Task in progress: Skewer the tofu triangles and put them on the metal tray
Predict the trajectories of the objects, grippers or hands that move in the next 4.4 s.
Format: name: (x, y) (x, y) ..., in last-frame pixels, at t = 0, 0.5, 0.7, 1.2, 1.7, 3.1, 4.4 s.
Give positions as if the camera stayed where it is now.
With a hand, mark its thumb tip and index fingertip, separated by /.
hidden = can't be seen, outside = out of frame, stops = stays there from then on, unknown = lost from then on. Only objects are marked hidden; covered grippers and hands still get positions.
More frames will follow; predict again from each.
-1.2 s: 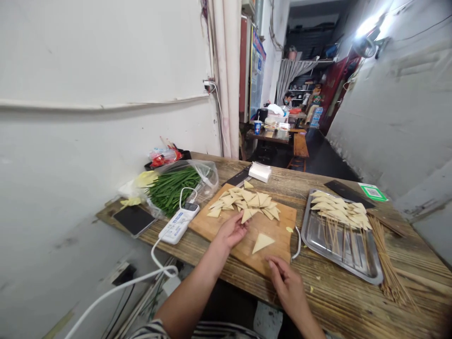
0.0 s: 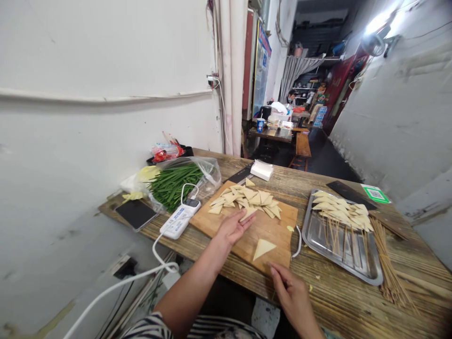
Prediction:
tofu triangle: (248, 213) (248, 212) (250, 212) (254, 216) (256, 217) (264, 226) (264, 226)
tofu triangle: (215, 210) (215, 210) (215, 210) (215, 210) (215, 210) (221, 209) (231, 222)
left hand: (246, 212)/(245, 210) (246, 211)/(245, 209) (247, 211)/(245, 210) (253, 216)/(251, 213) (254, 214)/(254, 214) (229, 208)/(227, 203) (232, 225)/(233, 225)

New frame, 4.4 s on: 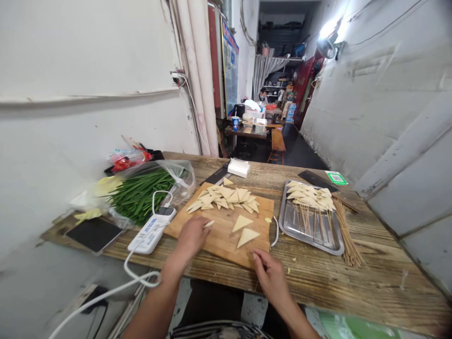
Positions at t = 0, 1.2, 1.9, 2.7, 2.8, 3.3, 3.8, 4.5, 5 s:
tofu triangle: (247, 236) (244, 248) (244, 248) (242, 245) stops
tofu triangle: (242, 222) (237, 235) (237, 234) (236, 231) stops
tofu triangle: (209, 224) (230, 214) (231, 214) (231, 216) (232, 217) stops
bamboo skewer: (251, 247) (246, 258) (246, 257) stops
left hand: (210, 226)/(212, 226) (228, 215)/(226, 215) (229, 215)/(227, 215) (229, 216)/(227, 217) (230, 216)/(227, 218) (230, 214)/(230, 214) (231, 215)/(231, 215) stops
right hand: (256, 256)/(249, 252) (252, 271)/(246, 264) (252, 270)/(246, 263) (249, 266)/(244, 261) stops

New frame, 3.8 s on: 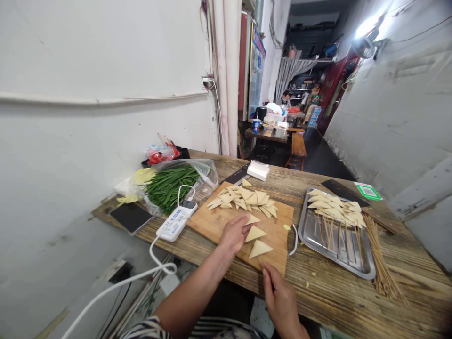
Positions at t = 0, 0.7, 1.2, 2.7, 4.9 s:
left hand: (251, 217)/(250, 217) (250, 217)/(251, 217) (253, 219)/(253, 219) (265, 238)/(266, 238) (245, 225)/(243, 237)
right hand: (266, 274)/(261, 265) (267, 274)/(262, 265) (268, 273)/(261, 264) (271, 272)/(263, 262) (372, 237)/(378, 251)

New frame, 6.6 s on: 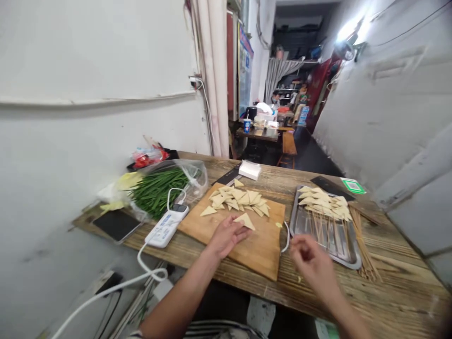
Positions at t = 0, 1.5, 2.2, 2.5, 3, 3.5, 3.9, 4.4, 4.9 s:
bamboo skewer: (290, 234) (253, 257) (255, 259) (255, 257) (254, 257) (253, 255) (252, 253) stops
left hand: (245, 222)/(242, 218) (239, 215)/(245, 215) (241, 221)/(246, 219) (243, 222)/(246, 222) (244, 223)/(246, 222) stops
right hand: (293, 248)/(292, 246) (263, 287)/(257, 272) (263, 284)/(258, 270) (262, 281)/(256, 268) (261, 280)/(255, 267) (260, 279)/(254, 265) (258, 274)/(253, 260) (256, 270)/(251, 256) (257, 273)/(252, 258)

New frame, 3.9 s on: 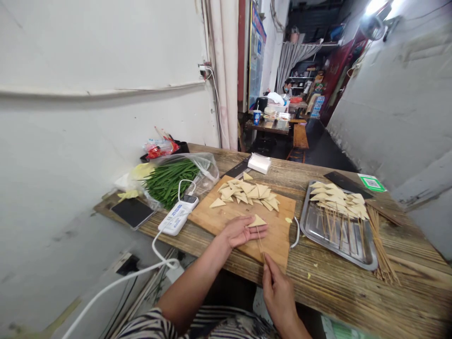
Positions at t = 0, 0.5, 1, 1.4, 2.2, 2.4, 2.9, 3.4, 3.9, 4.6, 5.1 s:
bamboo skewer: (261, 247) (261, 243) (260, 244) (261, 243) (267, 236) (266, 237) (263, 237) (266, 250) stops
tofu triangle: (257, 221) (258, 221) (258, 222) (259, 223) (264, 224) (264, 225) (262, 226) (262, 239) (261, 240) (262, 239) (263, 238)
tofu triangle: (218, 202) (218, 202) (218, 202) (218, 202) (221, 203) (219, 203) (232, 209) (248, 213) (251, 213) (254, 217) (259, 221)
left hand: (256, 218)/(260, 219) (256, 217)/(260, 217) (257, 217)/(260, 217) (259, 218)/(261, 219) (229, 205)/(224, 197) (221, 204)/(215, 201) (231, 207)/(231, 203) (248, 213)/(249, 208) (250, 212)/(248, 212) (253, 215)/(252, 216) (259, 219)/(256, 220)
right hand: (268, 268)/(262, 253) (265, 263)/(260, 250) (266, 266)/(261, 251) (266, 263)/(261, 249) (270, 247)/(266, 239) (270, 248)/(265, 239) (269, 252)/(263, 242) (272, 268)/(265, 256) (270, 266)/(263, 255) stops

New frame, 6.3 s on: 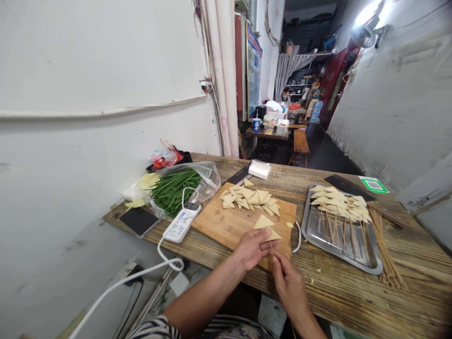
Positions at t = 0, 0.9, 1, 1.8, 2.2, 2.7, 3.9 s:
bamboo skewer: (271, 246) (272, 249) (273, 249) (271, 249) (270, 253) (270, 256) (270, 258)
tofu triangle: (271, 235) (270, 241) (271, 241) (269, 241) (268, 244) (267, 247) (267, 250)
tofu triangle: (263, 222) (265, 229) (266, 228) (264, 229) (262, 232) (260, 234) (260, 237)
tofu triangle: hidden (228, 199) (228, 199) (230, 201) (244, 217) (250, 216) (256, 219)
left hand: (272, 233)/(272, 234) (257, 218)/(260, 218) (253, 215)/(254, 214) (227, 201)/(229, 205) (242, 208)/(244, 212) (250, 215)/(249, 215) (255, 217)/(255, 218)

